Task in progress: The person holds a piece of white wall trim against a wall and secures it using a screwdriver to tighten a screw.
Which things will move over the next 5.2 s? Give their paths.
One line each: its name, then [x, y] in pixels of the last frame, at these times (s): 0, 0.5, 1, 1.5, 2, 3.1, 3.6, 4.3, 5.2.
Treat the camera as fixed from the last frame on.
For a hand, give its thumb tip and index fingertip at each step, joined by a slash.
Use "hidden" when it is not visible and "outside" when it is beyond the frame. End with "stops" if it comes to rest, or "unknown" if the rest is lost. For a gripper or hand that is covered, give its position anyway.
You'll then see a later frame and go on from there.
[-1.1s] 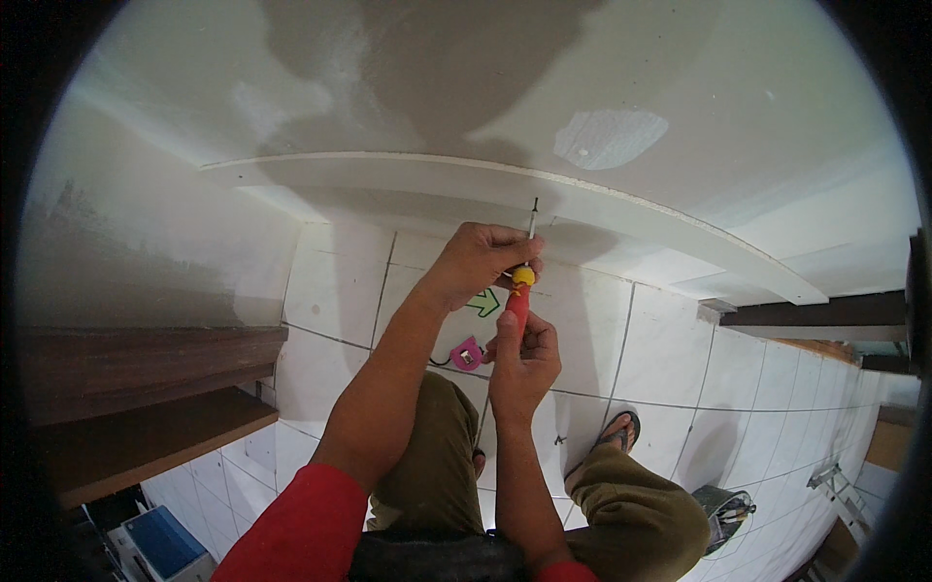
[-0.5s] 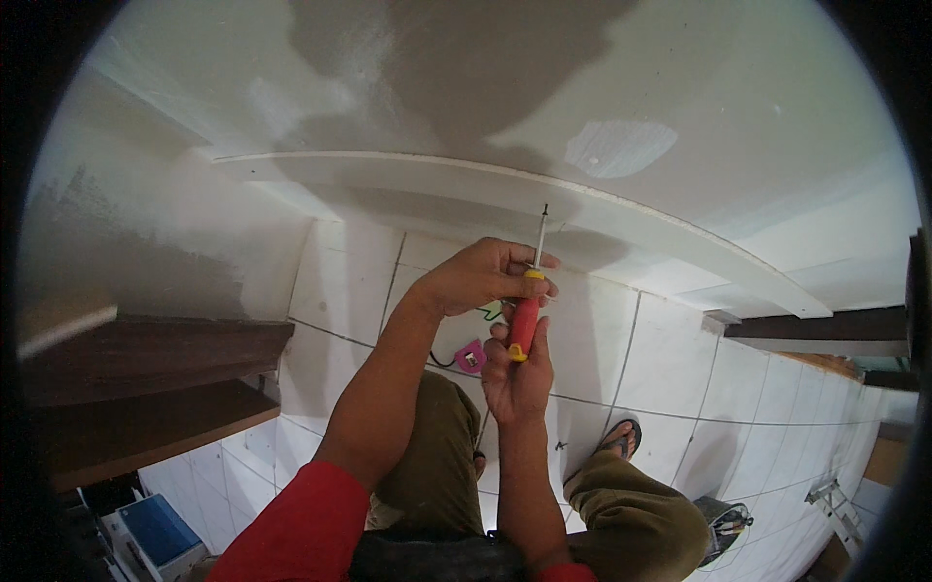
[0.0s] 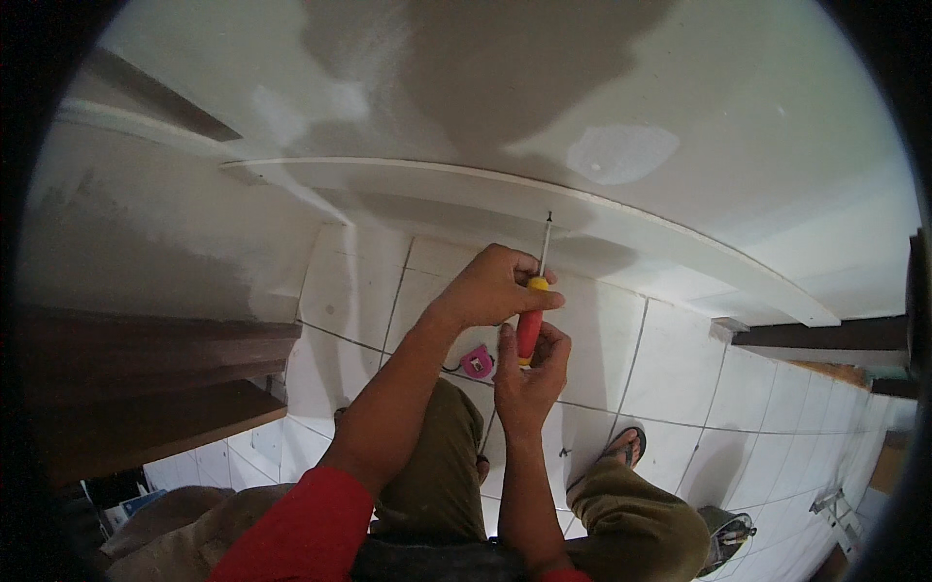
left hand: [562, 297]/[551, 288] [560, 289]/[554, 273] [557, 289]/[555, 279] [554, 283]/[561, 276] [557, 283]/[555, 277] [557, 273]/[568, 267] [552, 247]/[558, 255] [534, 215]/[531, 218] [538, 215]/[536, 218]
right hand: [536, 326]/[532, 321] [542, 326]/[543, 315] [533, 332]/[522, 316] [536, 330]/[510, 323] [553, 324]/[527, 313] [545, 324]/[516, 314] [526, 319]/[547, 304] [516, 310]/[557, 286] [530, 309]/[537, 287]

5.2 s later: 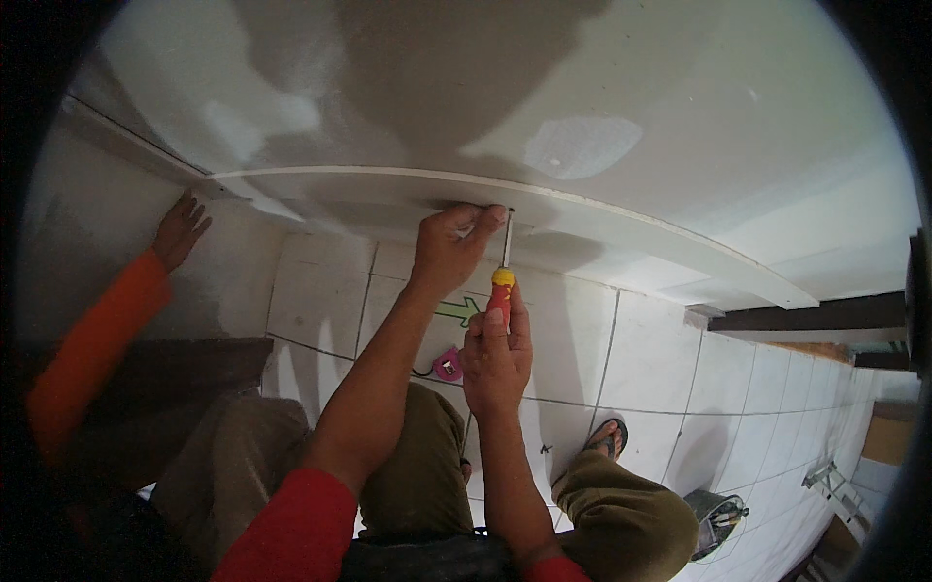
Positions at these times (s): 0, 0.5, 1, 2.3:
red and yellow screwdriver: [502, 287] [586, 337] [688, 411] [673, 354]
left hand: [501, 212]/[500, 215] [544, 200]/[550, 229] [555, 186]/[568, 219] [457, 251]/[427, 247]
right hand: [497, 310]/[504, 286] [582, 349]/[574, 342] [688, 423]/[676, 414] [663, 359]/[658, 359]

